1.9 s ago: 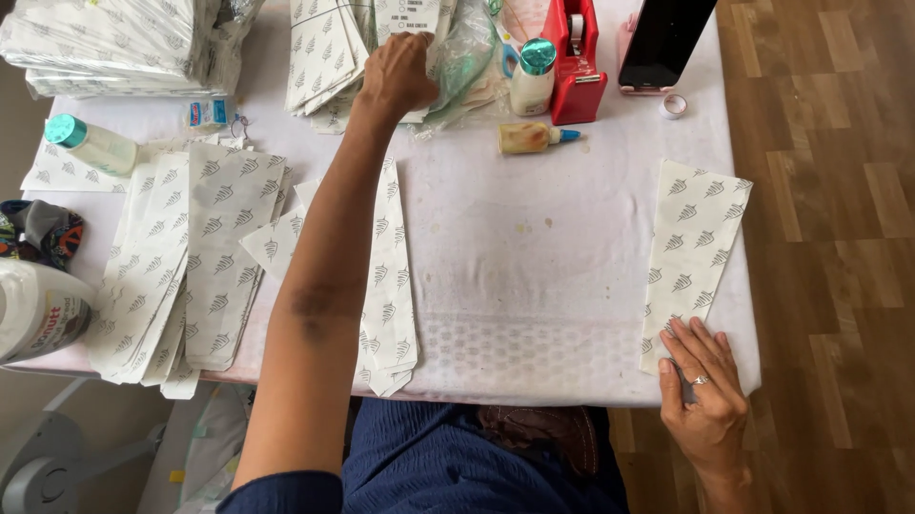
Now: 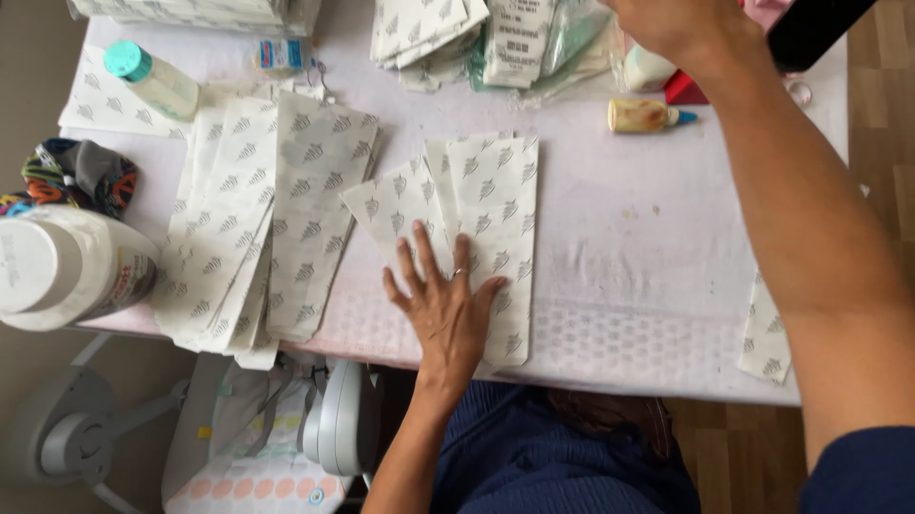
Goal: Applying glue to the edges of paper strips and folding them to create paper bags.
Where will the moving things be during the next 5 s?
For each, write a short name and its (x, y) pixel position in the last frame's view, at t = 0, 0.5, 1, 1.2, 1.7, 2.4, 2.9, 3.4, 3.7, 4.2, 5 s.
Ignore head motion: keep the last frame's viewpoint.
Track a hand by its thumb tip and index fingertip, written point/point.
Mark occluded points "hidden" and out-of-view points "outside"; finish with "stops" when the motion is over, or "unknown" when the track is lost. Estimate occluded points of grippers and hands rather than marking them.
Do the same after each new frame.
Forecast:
white leaf-print paper strip: (768, 331) (768, 331) (768, 331) (768, 331) (768, 331) (858, 295) (826, 283) stops
white leaf-print paper strip: (497, 236) (598, 244) (630, 258) (633, 257) (630, 258) (770, 264) (776, 278) stops
white leaf-print paper strip: (442, 186) (442, 186) (442, 186) (442, 186) (442, 186) (442, 186) (461, 224) (614, 242) (631, 252) (630, 255) (704, 267)
left hand: (504, 281)/(462, 238) (627, 318)/(620, 295) (631, 394)/(628, 382) (635, 387)/(629, 381) (620, 376)/(640, 352) (744, 384)/(771, 358) (484, 360)/(505, 298) (634, 372)/(637, 359) (640, 392)/(635, 381) (634, 377)/(632, 371) (699, 383)/(724, 362)

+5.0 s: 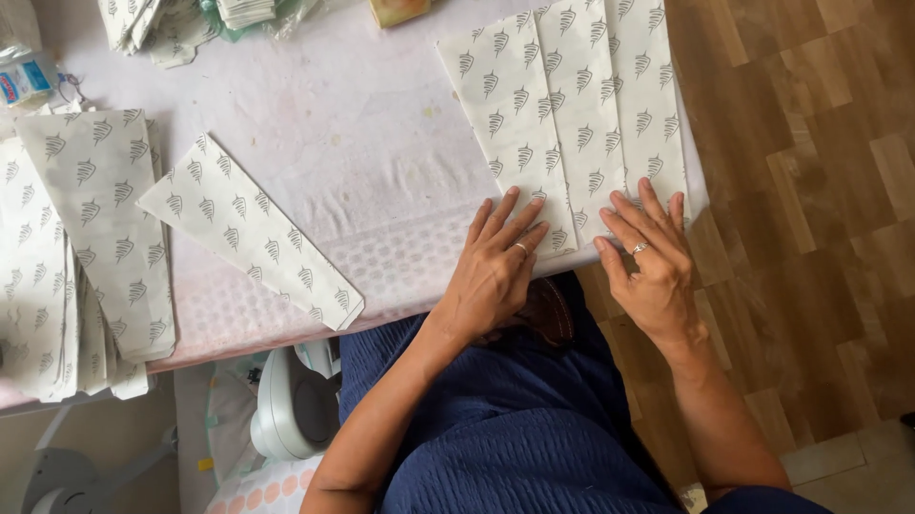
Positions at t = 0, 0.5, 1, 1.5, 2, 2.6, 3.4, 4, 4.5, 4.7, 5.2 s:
white leaf-print paper strip: (250, 228) (302, 191) (446, 156) stops
white leaf-print paper strip: (109, 228) (109, 228) (109, 228) (109, 228) (109, 228) (192, 199) (387, 171) stops
white leaf-print paper strip: hidden hidden hidden hidden hidden (151, 230) (151, 230) (151, 230) (151, 230) (151, 230) (305, 179)
left hand: (532, 253)/(547, 224) (368, 274)/(350, 243) (489, 246)/(480, 227) (494, 273)/(488, 266) (469, 275)/(484, 257) (294, 270)/(216, 257) (426, 269)/(414, 255) (430, 291)/(427, 287) (426, 282)/(420, 277) (367, 288)/(376, 278) (335, 273)/(315, 274)
right hand: (595, 236)/(602, 209) (541, 255)/(535, 238) (527, 260)/(521, 240) (499, 267)/(504, 267) (492, 265)/(495, 266) (495, 266)/(484, 265) (471, 275)/(459, 262) (439, 286)/(447, 281) (438, 279)/(440, 274) (440, 281)/(434, 274) (449, 282)/(430, 271)

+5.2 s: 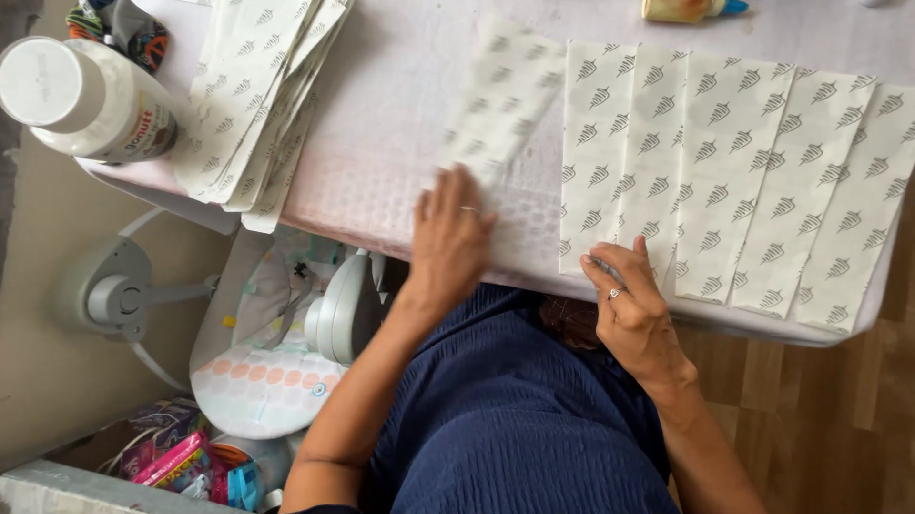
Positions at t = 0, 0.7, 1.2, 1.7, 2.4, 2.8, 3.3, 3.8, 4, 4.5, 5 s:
white leaf-print paper strip: (497, 121) (540, 147) (538, 144) (533, 143) (531, 171) stops
white leaf-print paper strip: hidden hidden hidden hidden (428, 96) (513, 118) (495, 134) stops
white leaf-print paper strip: hidden hidden hidden hidden (337, 85) (411, 124) (408, 126) (408, 126) (408, 126) (419, 130) (416, 125)
left hand: (493, 217)/(471, 209) (534, 247)/(536, 228) (526, 261)/(525, 255) (494, 240)/(510, 231) (427, 180)/(385, 145) (479, 220)/(474, 183) (482, 234)/(474, 216) (463, 253)/(463, 250) (464, 247)/(462, 246) (439, 237)/(437, 217) (437, 216)/(421, 189)
right hand: (595, 277)/(585, 259) (577, 269)/(563, 255) (539, 263)/(545, 262) (536, 261)/(545, 254) (540, 263)/(537, 249) (540, 264)/(535, 249) (529, 258)/(522, 243) (475, 260)/(484, 254) (478, 252)/(488, 253) (485, 251)/(487, 245) (486, 252)/(481, 236)

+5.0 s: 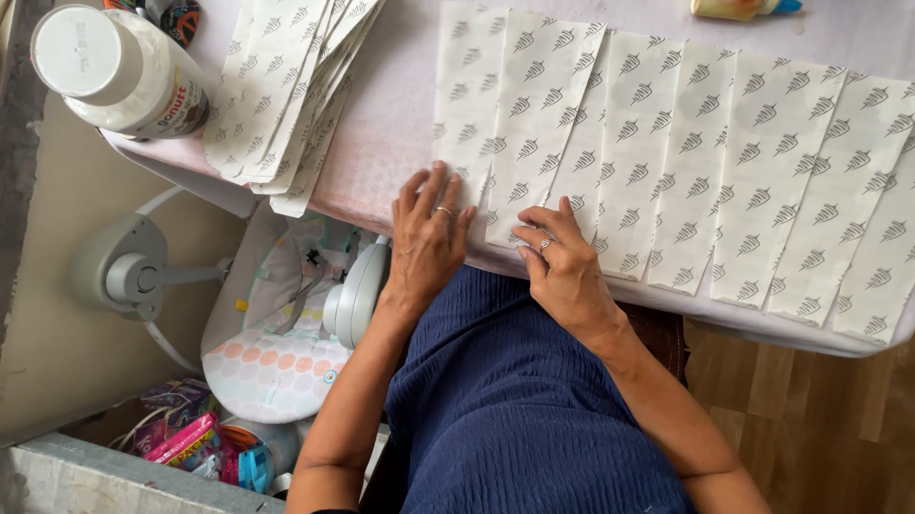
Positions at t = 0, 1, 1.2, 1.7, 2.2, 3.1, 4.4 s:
white leaf-print paper strip: (465, 111) (454, 124) (452, 127) (443, 160) stops
white leaf-print paper strip: hidden hidden hidden hidden (280, 47) (444, 93) (440, 96)
left hand: (473, 206)/(457, 178) (450, 235)/(451, 229) (451, 225)/(450, 222) (324, 145)/(308, 131) (281, 124)/(284, 123) (433, 196)/(437, 181) (400, 205)/(401, 203)
right hand: (520, 245)/(516, 229) (464, 239)/(473, 233) (467, 231)/(475, 230) (474, 231)/(472, 225) (474, 232)/(472, 224) (477, 232)/(463, 221) (423, 216)/(430, 214)

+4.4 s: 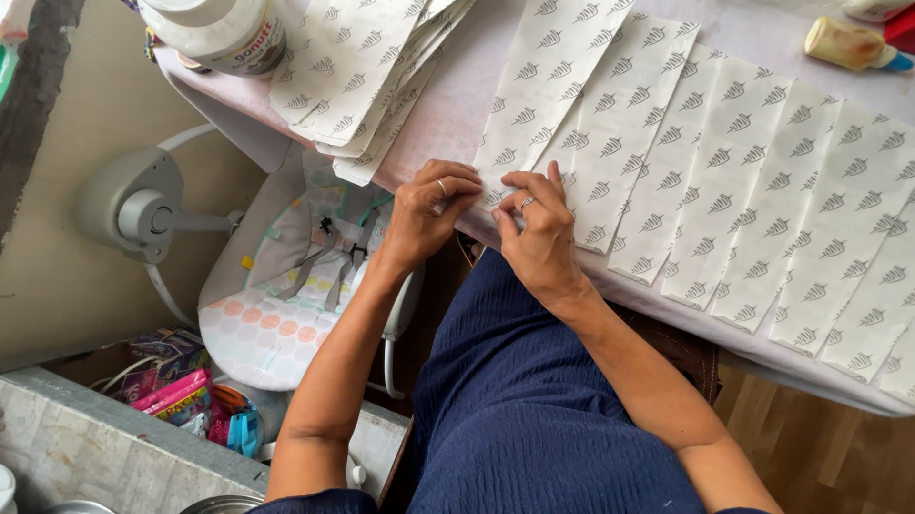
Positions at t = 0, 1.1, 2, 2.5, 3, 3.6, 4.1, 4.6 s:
white leaf-print paper strip: (546, 89) (553, 106) stops
white leaf-print paper strip: hidden (499, 49) (493, 76) (495, 68) (492, 63) (488, 80) stops
glue bottle with blue nozzle: (852, 46) (852, 46) (852, 46) (852, 46) (852, 46) (872, 44) (909, 18) outside
left hand: (479, 194)/(481, 192) (467, 134)/(457, 137) (447, 163)/(454, 146) (431, 185)/(434, 178) (431, 168)/(433, 165) (504, 218)/(501, 202) unknown
right hand: (494, 208)/(503, 208) (494, 211)/(497, 199) (496, 208)/(486, 186) (443, 197)/(452, 189) (451, 190)/(455, 183) (794, 61)/(810, 32) (902, 51)/(908, 30) outside

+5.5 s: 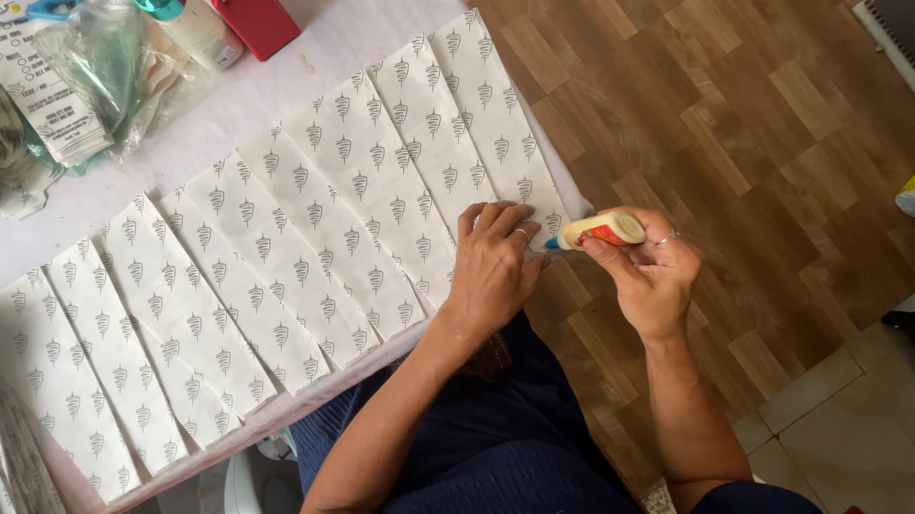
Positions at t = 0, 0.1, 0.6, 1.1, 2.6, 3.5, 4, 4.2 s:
glue bottle with blue nozzle: (600, 231) (613, 227) (618, 227) (625, 222) (616, 228) (570, 248) (518, 273) (567, 254)
left hand: (546, 256)/(535, 231) (545, 260)/(535, 229) (544, 259)/(535, 230) (543, 260)/(534, 231) (522, 240)/(536, 234) (490, 274)/(482, 260) (499, 283)/(483, 258) (493, 273)/(481, 259)
right hand: (588, 239)/(610, 216) (596, 234)/(621, 211) (605, 232)/(632, 214) (621, 224)/(646, 209) (611, 229)/(636, 217) (570, 249)/(595, 234) (523, 271)/(542, 255) (568, 254)/(589, 241)

